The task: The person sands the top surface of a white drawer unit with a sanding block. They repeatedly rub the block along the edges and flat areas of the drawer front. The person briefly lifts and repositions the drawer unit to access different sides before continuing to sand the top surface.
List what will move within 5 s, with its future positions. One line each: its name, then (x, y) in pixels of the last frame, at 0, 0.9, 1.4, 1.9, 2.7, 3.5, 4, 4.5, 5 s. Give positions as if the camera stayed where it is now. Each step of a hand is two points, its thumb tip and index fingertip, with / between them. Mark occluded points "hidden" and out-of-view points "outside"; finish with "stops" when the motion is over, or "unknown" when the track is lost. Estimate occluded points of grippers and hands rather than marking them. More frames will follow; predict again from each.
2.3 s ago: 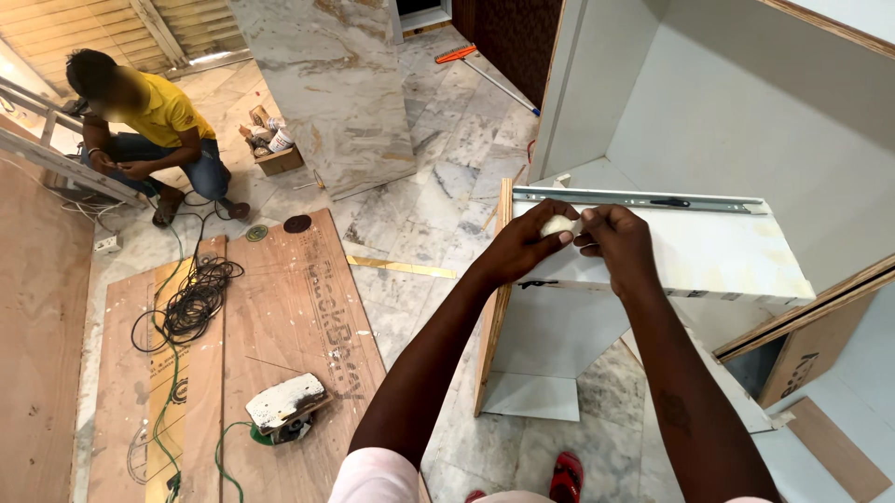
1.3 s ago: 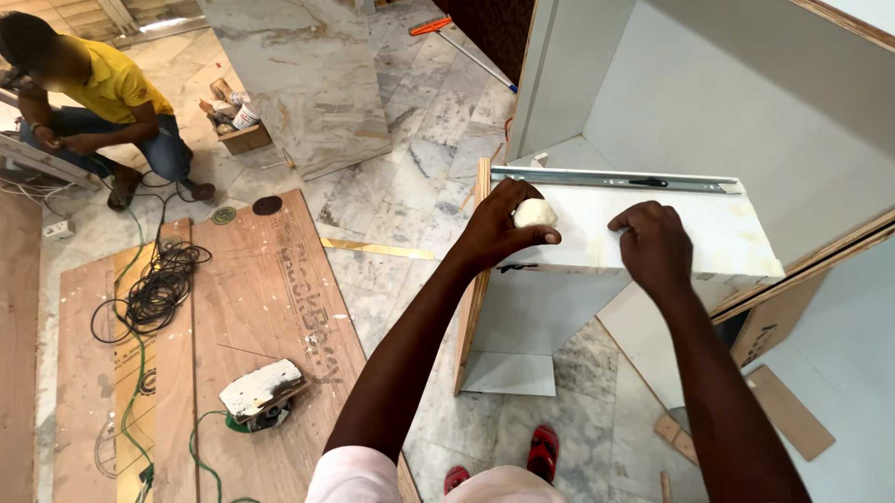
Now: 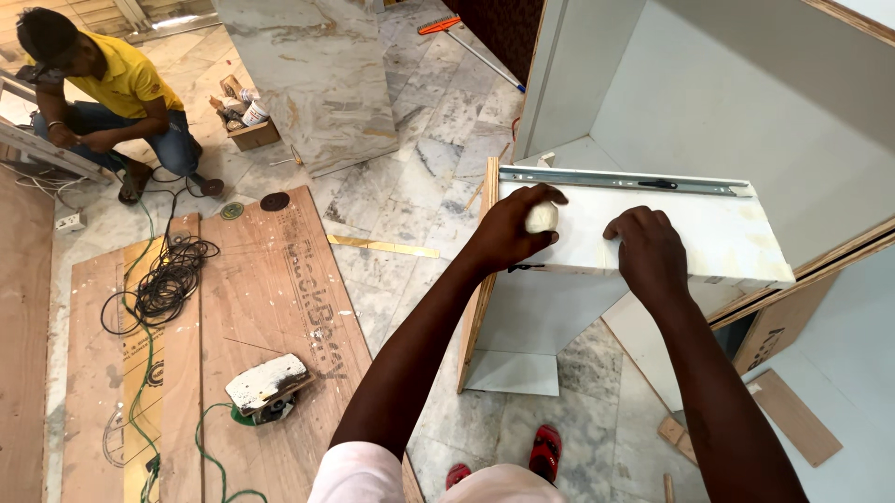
left hand: (557, 238)/(559, 195) (553, 207)/(557, 205) (553, 240)/(552, 197) (555, 240)/(553, 199) (558, 242)/(557, 200) (556, 241)/(554, 199) (555, 242)/(553, 199) (557, 241)/(557, 199) (557, 231)/(546, 195)
right hand: (629, 242)/(615, 235) (613, 244)/(618, 243) (611, 249)/(597, 237) (619, 249)/(597, 242) (598, 246)/(603, 244) (597, 246)/(601, 243) (609, 236)/(608, 225) (603, 252)/(605, 248) (608, 290)/(606, 289)

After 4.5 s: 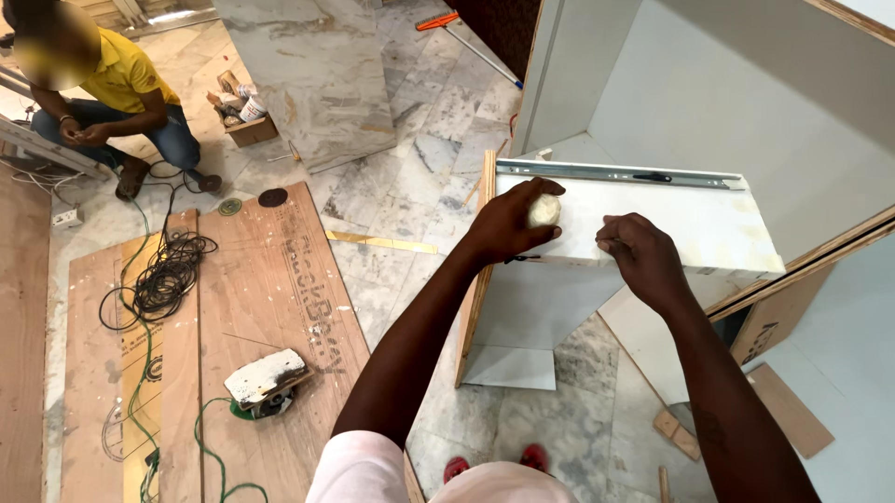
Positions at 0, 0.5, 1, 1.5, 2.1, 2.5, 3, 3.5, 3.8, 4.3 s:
cream ball of crumpled masking tape: (543, 211) (538, 205) (537, 198) (538, 200) (535, 198) (535, 190) (537, 201) (531, 208) (545, 223) (604, 204)
white drawer with metal slide rail: (587, 247) (607, 249) (627, 246) (652, 249) (675, 242) (691, 224) (635, 207) (635, 207) (635, 207) (681, 246)
short strip of masking tape: hidden (600, 268) (604, 270) (608, 276) (572, 278) (512, 333) (542, 226) hidden hidden hidden
left hand: (557, 234)/(557, 192) (557, 224)/(546, 188) (559, 211)/(541, 181) (562, 213)/(542, 183) (556, 211)/(548, 179) (525, 170)/(542, 168) (553, 225)/(549, 181) (534, 215)/(543, 181) (554, 241)/(557, 196) (635, 218)/(589, 191)
right hand: (602, 245)/(604, 242) (607, 283)/(605, 282) (604, 283)/(608, 285) (613, 294)/(612, 294) (558, 317)/(560, 307) (534, 340)/(539, 332) (575, 220)/(582, 218) (556, 199)/(549, 197) (557, 193)/(564, 173) (667, 235)/(650, 229)

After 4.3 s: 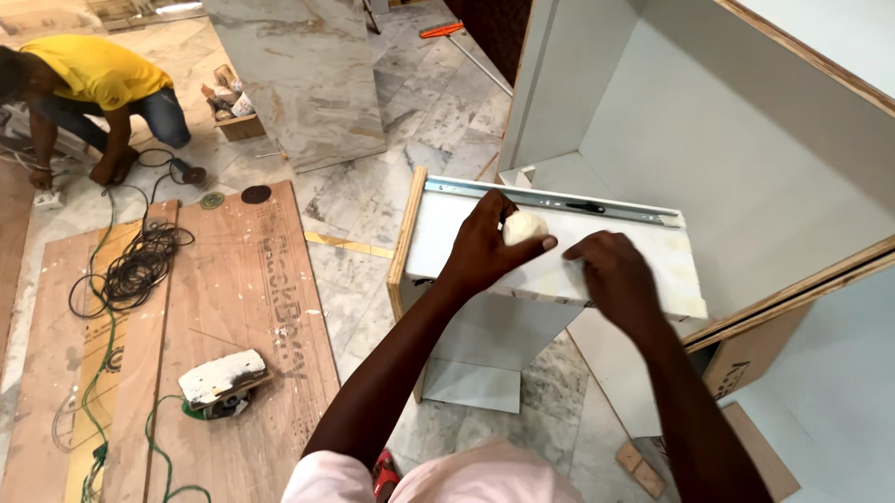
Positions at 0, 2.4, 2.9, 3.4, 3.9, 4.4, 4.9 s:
cream ball of crumpled masking tape: (524, 229) hidden (542, 204) hidden hidden hidden hidden
white drawer with metal slide rail: (538, 282) (473, 266) stops
right hand: (591, 263)/(573, 256) (599, 259)/(585, 265) (597, 246)/(584, 247) (569, 284)/(560, 274) (429, 462)/(452, 456) (430, 453)/(445, 450) (446, 469)/(458, 459)

